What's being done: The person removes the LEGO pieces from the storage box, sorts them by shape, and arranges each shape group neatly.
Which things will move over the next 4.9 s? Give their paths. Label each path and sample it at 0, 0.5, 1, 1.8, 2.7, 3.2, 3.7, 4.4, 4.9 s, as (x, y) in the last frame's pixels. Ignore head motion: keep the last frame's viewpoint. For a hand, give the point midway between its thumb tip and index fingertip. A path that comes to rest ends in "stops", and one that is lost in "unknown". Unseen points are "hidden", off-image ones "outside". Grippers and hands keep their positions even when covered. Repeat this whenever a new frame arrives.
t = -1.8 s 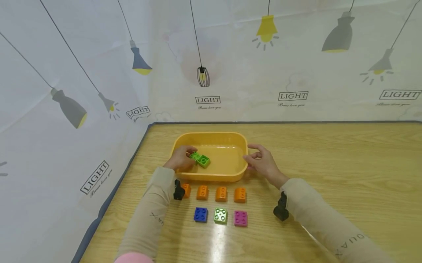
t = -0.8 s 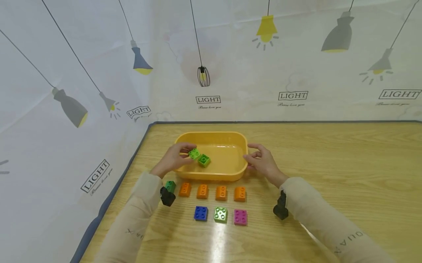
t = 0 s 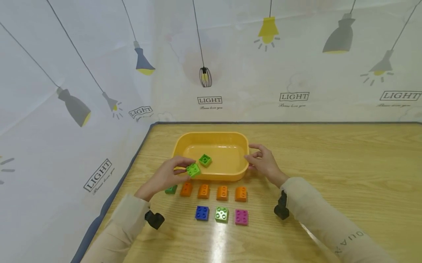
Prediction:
lime green square LEGO brick: (193, 170) (187, 188) (185, 200) (183, 207) stops
left hand: (195, 168) (189, 185) (187, 196) (185, 202) (184, 204) (184, 201) (185, 181) (207, 153) (211, 151)

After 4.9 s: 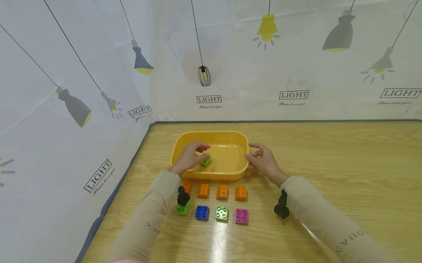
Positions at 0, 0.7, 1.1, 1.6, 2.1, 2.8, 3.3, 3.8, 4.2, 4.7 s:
lime green square LEGO brick: (206, 161) (206, 159) (207, 159) (207, 160) (206, 158) (202, 155) (192, 156) (184, 162) (177, 172) (169, 184)
left hand: (210, 150) (212, 155) (211, 157) (212, 158) (210, 156) (204, 152) (196, 153) (187, 159) (180, 168) (173, 178)

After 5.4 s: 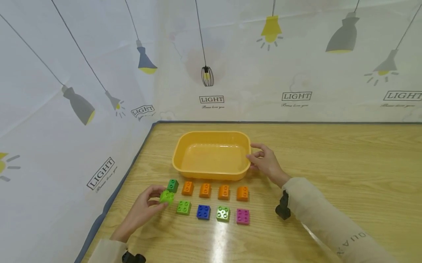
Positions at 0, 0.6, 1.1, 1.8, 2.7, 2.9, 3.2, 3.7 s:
lime green square LEGO brick: (167, 197) (166, 204) stops
left hand: (171, 192) (168, 200) (168, 202) (168, 200) (170, 198) (170, 198) (170, 198) (165, 195)

